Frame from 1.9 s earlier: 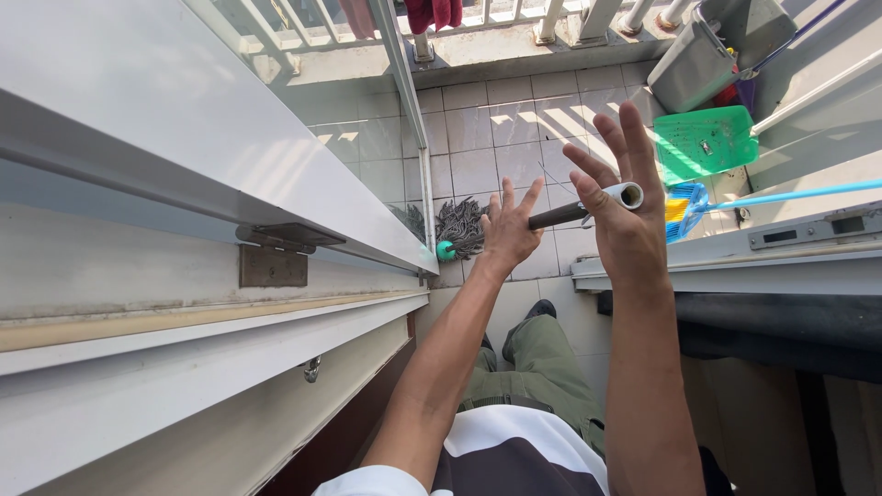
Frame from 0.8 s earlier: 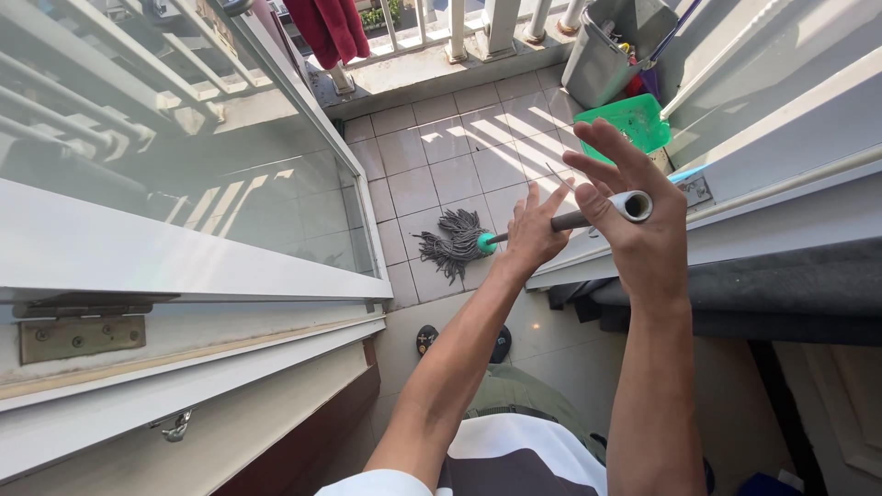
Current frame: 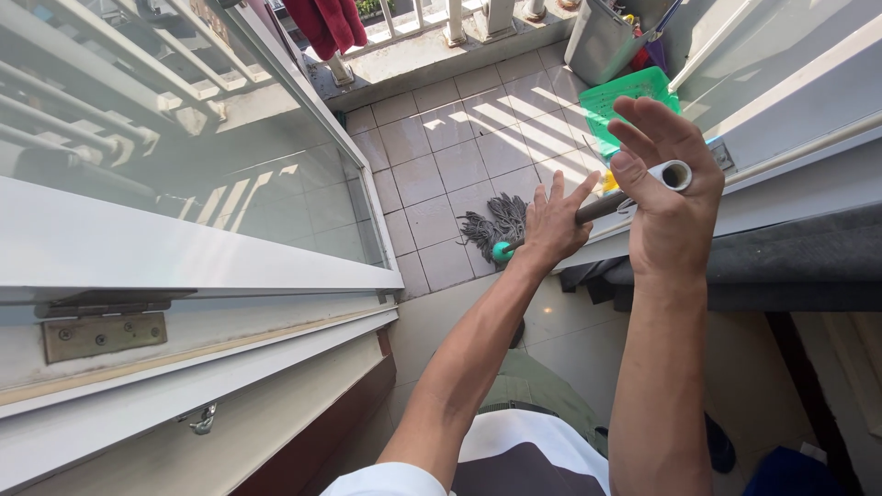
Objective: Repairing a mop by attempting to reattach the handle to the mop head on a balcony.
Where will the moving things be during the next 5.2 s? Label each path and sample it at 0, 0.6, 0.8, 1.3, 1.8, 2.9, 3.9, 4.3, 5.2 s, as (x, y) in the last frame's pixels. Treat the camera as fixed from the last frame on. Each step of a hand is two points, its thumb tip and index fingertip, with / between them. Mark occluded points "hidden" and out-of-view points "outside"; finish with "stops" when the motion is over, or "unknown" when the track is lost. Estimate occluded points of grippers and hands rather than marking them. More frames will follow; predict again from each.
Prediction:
string mop with green collar and grey handle: (502, 252) (392, 299) (380, 285) (372, 277) (366, 253) (359, 115) (347, 73) (340, 53) (366, 92)
left hand: (589, 227)/(599, 171) (490, 264)/(493, 233) (465, 265)/(467, 236) (440, 272)/(433, 248) (427, 246)/(424, 223) (413, 155)/(407, 146) (407, 125)/(400, 116) (397, 118)/(380, 91) (424, 151)/(413, 128)
right hand: (609, 157)/(640, 105) (487, 237)/(499, 200) (444, 272)/(444, 242) (400, 312)/(398, 274) (380, 271)/(375, 242) (386, 150)/(373, 128) (391, 107)/(386, 80) (378, 96)/(370, 72) (392, 159)/(367, 131)

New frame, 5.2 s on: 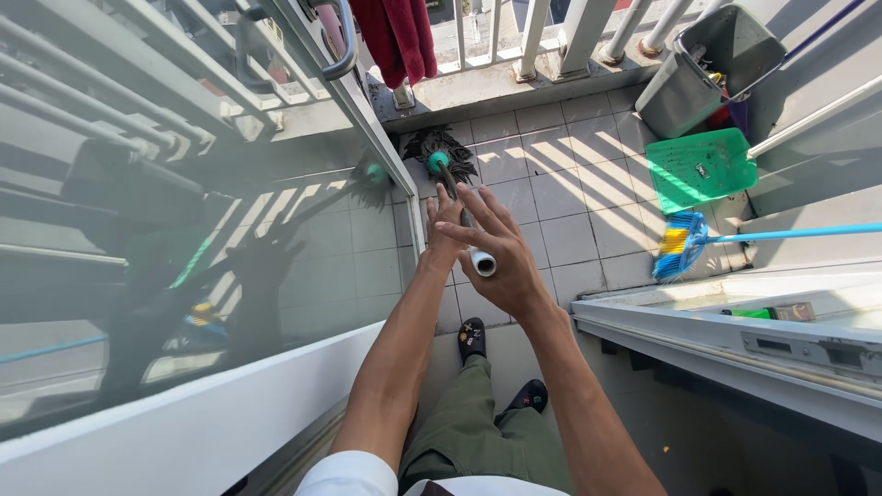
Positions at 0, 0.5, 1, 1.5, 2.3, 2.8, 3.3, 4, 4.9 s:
string mop with green collar and grey handle: (438, 163) (456, 245) (470, 298) (472, 254) (459, 117) (468, 108) (466, 131) (500, 267) (527, 309)
left hand: (484, 221)/(476, 192) (520, 283)/(504, 243) (536, 307)/(521, 281) (524, 292)/(515, 270) (509, 179)/(505, 170) (517, 176)/(510, 162) (532, 194)/(521, 165) (574, 298)/(567, 283) (576, 323)/(583, 294)
right hand: (459, 259)/(439, 232) (490, 341)/(467, 315) (510, 384)/(500, 349) (499, 361)/(483, 336) (488, 186)/(489, 154) (490, 173)/(493, 143) (507, 210)/(505, 179) (555, 341)/(550, 298) (585, 382)/(573, 352)

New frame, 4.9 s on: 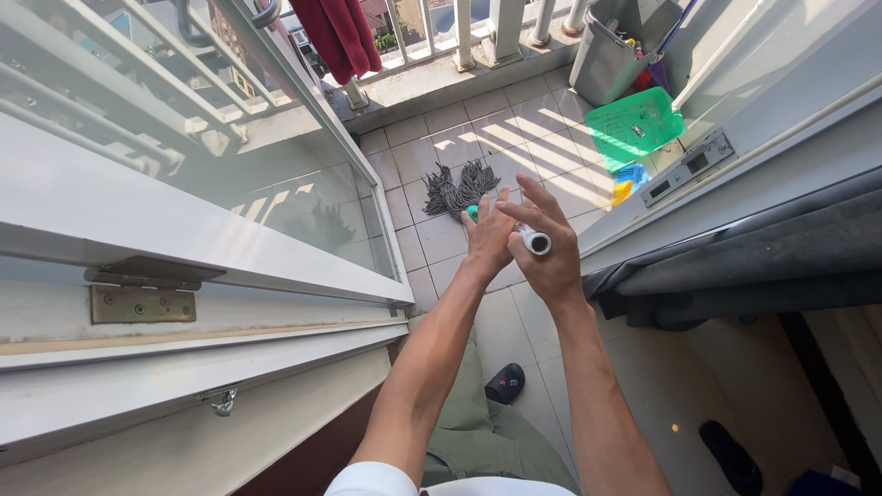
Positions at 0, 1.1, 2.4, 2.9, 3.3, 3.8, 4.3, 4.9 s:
string mop with green collar and grey handle: (473, 212) (460, 55) (465, 56) (486, 109) (500, 157) (504, 163) (509, 88) (502, 3)
left hand: (526, 232)/(528, 207) (495, 127)/(499, 93) (519, 116)/(516, 90) (549, 159)/(550, 129) (567, 198)/(570, 191) (562, 204)/(565, 183) (546, 151)/(548, 139) (535, 88)/(544, 73)
right hand: (519, 238)/(498, 206) (486, 86)/(485, 57) (494, 84)/(499, 49) (521, 114)/(528, 76) (547, 159)/(554, 126) (544, 170)/(556, 150) (540, 107)/(551, 89) (515, 58)/(529, 40)

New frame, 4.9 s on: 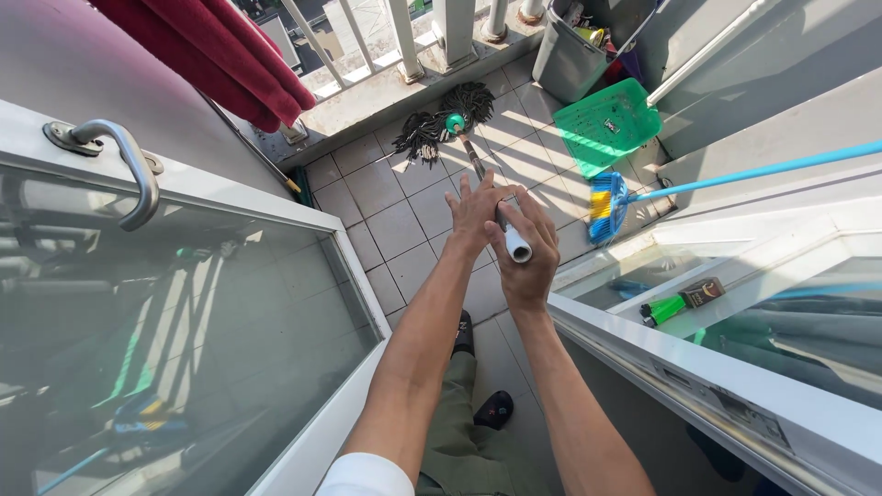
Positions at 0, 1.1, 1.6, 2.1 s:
string mop with green collar and grey handle: (456, 125) (469, 161) (452, 214) (397, 258)
left hand: (510, 210)/(519, 187) (538, 226)/(534, 210) (539, 254)/(540, 240) (517, 258)/(525, 206)
right hand: (485, 229)/(501, 207) (516, 269)/(526, 242) (566, 297)/(569, 253) (550, 290)/(554, 235)

